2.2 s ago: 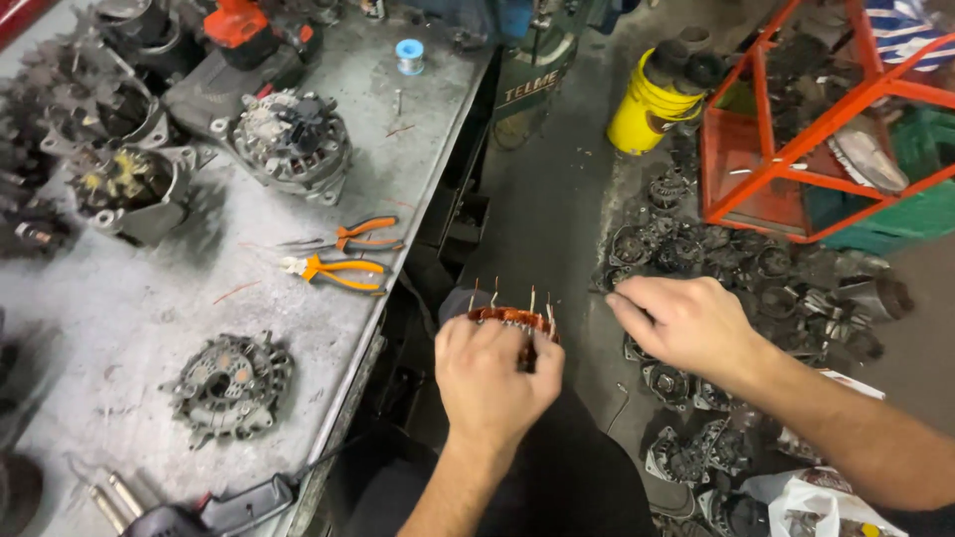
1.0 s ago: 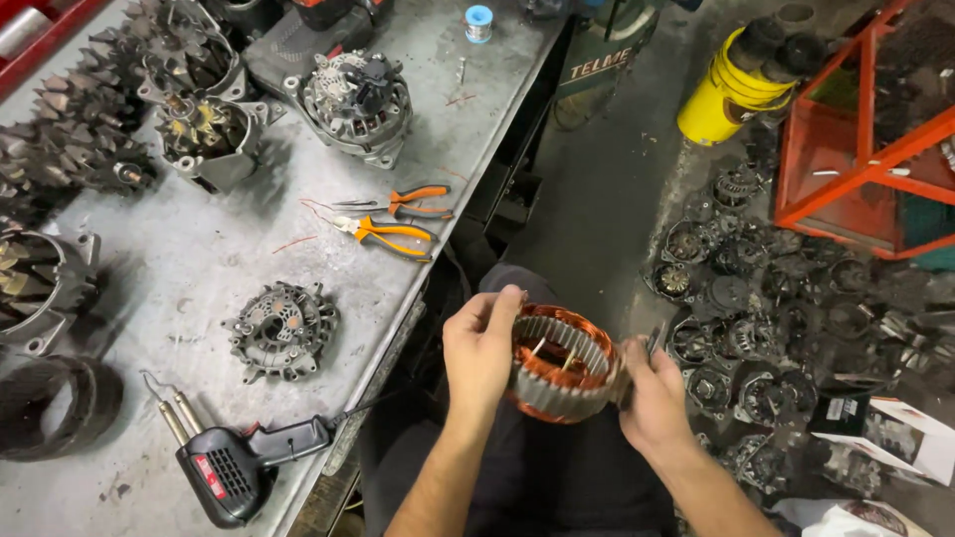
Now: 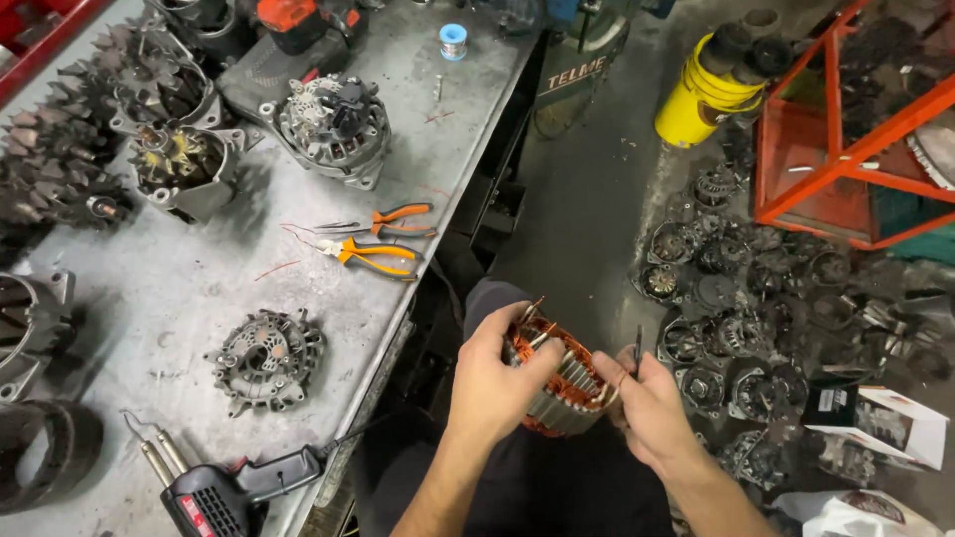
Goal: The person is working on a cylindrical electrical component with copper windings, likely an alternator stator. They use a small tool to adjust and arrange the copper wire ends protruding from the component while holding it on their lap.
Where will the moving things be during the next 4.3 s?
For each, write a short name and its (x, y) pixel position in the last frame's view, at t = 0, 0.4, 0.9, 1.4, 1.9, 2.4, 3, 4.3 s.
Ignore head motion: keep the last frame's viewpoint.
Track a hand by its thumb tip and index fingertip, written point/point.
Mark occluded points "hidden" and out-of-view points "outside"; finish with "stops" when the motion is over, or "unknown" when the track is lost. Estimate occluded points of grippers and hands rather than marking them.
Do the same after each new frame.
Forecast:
copper-wound alternator stator ring: (558, 379) (551, 381) (542, 381) (537, 393) (534, 393) (531, 360) (532, 354) (535, 349)
small thin metal scraping blade: (637, 349) (604, 291) (570, 281) (558, 290) (561, 284) (588, 284) (583, 273) (544, 294)
left hand: (553, 353)/(530, 314) (532, 362)/(530, 311) (526, 373)/(526, 315) (538, 345)/(533, 325) (529, 341)/(523, 326) (528, 299)/(524, 287) stops
right hand: (610, 360)/(629, 373) (561, 305)/(600, 314) (532, 302)/(568, 306) (530, 308)/(553, 315) (524, 311)/(555, 308) (547, 323)/(576, 309) (590, 282)/(589, 303) (546, 285)/(581, 287)

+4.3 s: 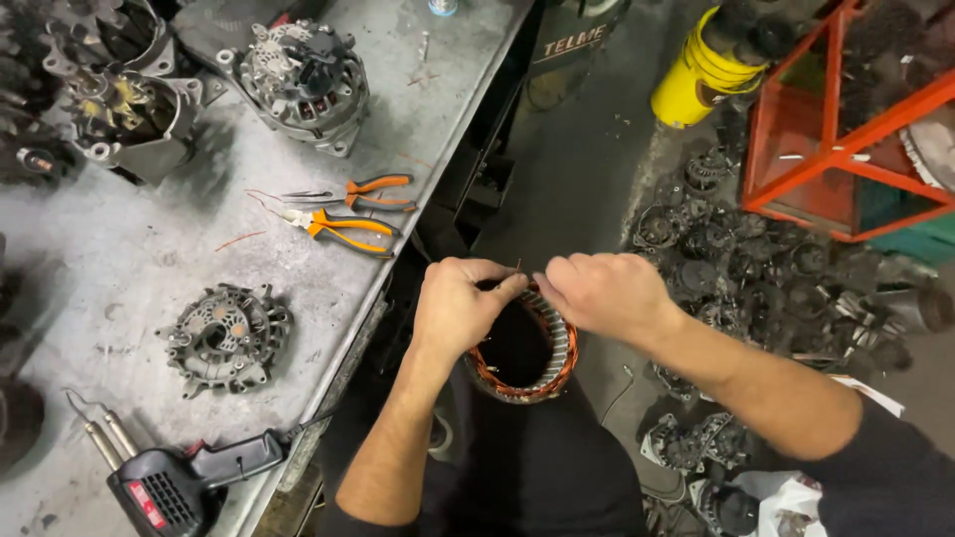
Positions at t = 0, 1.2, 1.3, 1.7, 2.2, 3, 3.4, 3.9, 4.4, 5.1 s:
copper-wound alternator stator ring: (521, 342) (503, 313) (506, 312) (515, 327) (512, 323) (517, 327) (515, 325) (514, 326) (520, 327) (526, 339)
small thin metal scraping blade: (533, 282) (490, 249) (493, 252) (505, 262) (499, 253) hidden hidden hidden (510, 247) hidden
left hand: (519, 283)/(514, 276) (485, 261)/(478, 251) (484, 262)/(481, 253) (493, 274)/(494, 263) (489, 273)/(491, 263) (492, 274)/(492, 265) (490, 275)/(491, 265) (489, 274)/(489, 266) (491, 278)/(492, 269) (499, 292)/(503, 287)
right hand: (536, 273)/(573, 276) (498, 249)/(526, 247) (505, 240)/(534, 239) (514, 257)/(551, 251) (518, 260)/(553, 253) (523, 248)/(558, 244) (520, 260)/(551, 253) (518, 259)/(548, 251) (522, 249)/(555, 245) (532, 268)/(566, 259)

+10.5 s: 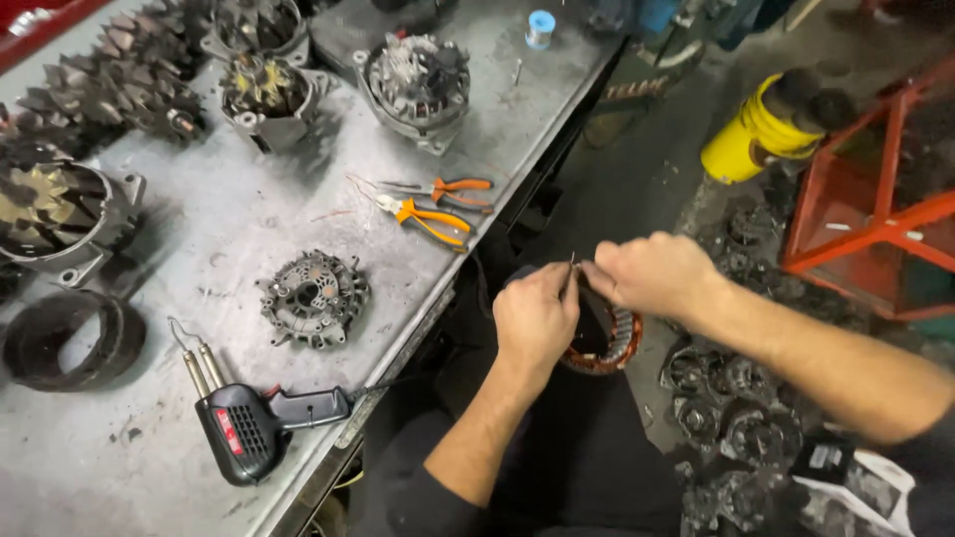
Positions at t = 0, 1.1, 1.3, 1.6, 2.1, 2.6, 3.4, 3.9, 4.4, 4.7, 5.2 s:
copper-wound alternator stator ring: (594, 322) (591, 324) (588, 326) (593, 325) (580, 319) (570, 340) (543, 369) (555, 383) (543, 355) (528, 356) (544, 364)
small thin metal scraping blade: (579, 265) hidden hidden hidden (634, 252) (644, 319) hidden hidden (609, 394) (587, 399) (591, 420)
left hand: (570, 279)/(572, 276) (568, 280)/(568, 277) (570, 281)/(572, 280) (570, 282)/(569, 279) (553, 276)/(550, 261) (548, 291)/(553, 265) (549, 327)/(546, 311) (495, 287)/(477, 249) (570, 369)/(574, 342) (539, 349)/(537, 340) (497, 317)/(485, 319)
right hand: (591, 280)/(625, 271) (597, 263)/(631, 257) (593, 274)/(628, 269) (601, 260)/(633, 256) (622, 260)/(651, 269) (597, 351)/(635, 347) (588, 399)/(609, 346) (568, 446)/(582, 388) (559, 407)/(584, 340) (548, 419)/(573, 333) (572, 405)/(579, 369)

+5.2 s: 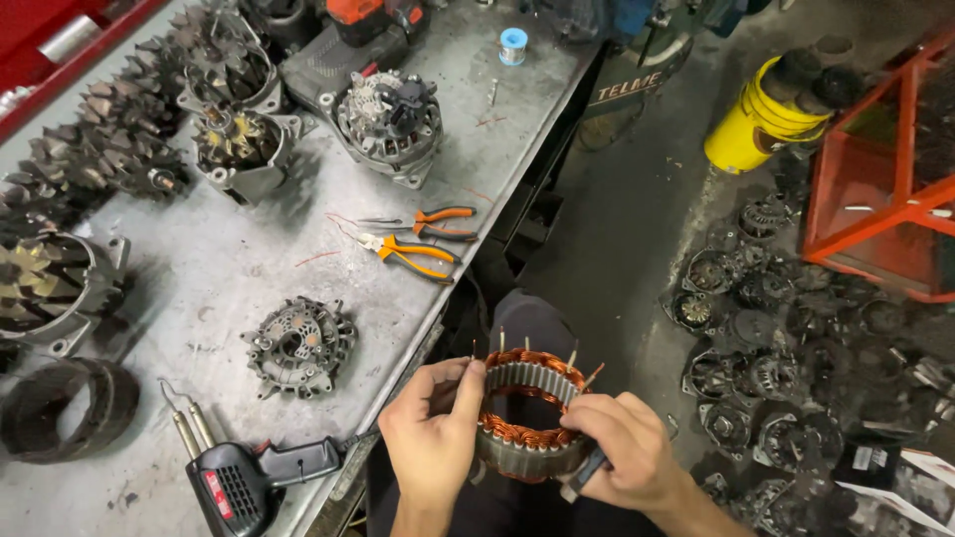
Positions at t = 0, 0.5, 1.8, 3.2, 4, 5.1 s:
copper-wound alternator stator ring: (530, 415) (542, 408) (539, 418) (541, 364) (532, 366) (526, 373)
small thin metal scraping blade: (585, 471) (595, 457) (615, 418) (608, 310) hidden (555, 276)
left hand: (474, 369)/(463, 371) (516, 357)/(509, 339) (551, 354)/(555, 346) (554, 303)/(552, 300) (539, 317)/(544, 303) (546, 326)/(538, 310)
right hand: (565, 453)/(567, 417) (561, 445)/(573, 400) (573, 405)/(583, 389) (589, 338)/(580, 331) (596, 311)/(576, 317) (569, 293)/(592, 281)

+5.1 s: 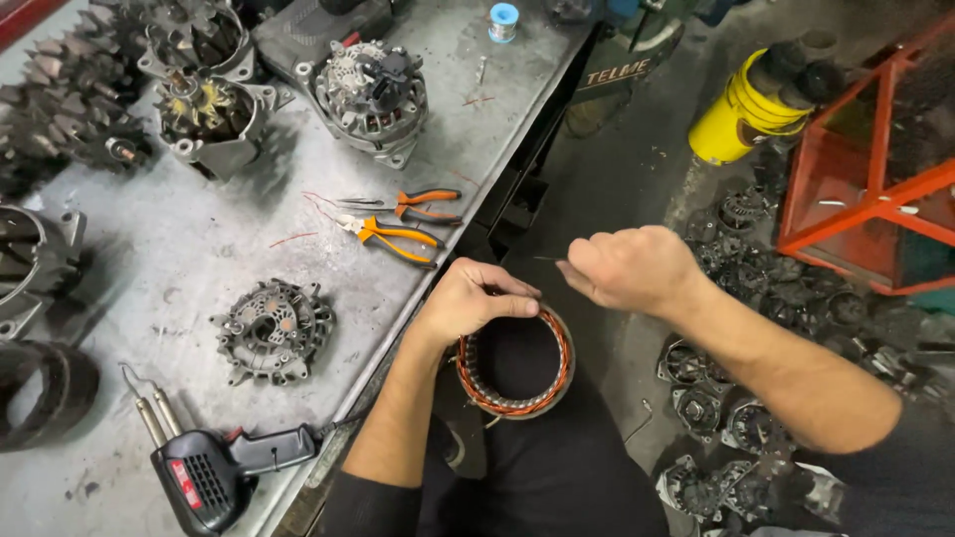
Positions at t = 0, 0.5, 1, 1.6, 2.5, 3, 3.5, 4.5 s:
copper-wound alternator stator ring: (515, 358) (515, 359) (516, 356) (517, 357) (530, 364) (533, 360) (528, 356) (539, 362)
small thin metal scraping blade: (549, 260) hidden hidden (550, 295) hidden hidden hidden hidden
right hand: (563, 277)/(587, 266) (568, 268)/(602, 261) (564, 274)/(600, 266) (559, 295)/(593, 284) (576, 278)/(612, 272) (575, 279)/(612, 272) (571, 273)/(609, 266) (577, 279)/(612, 276)

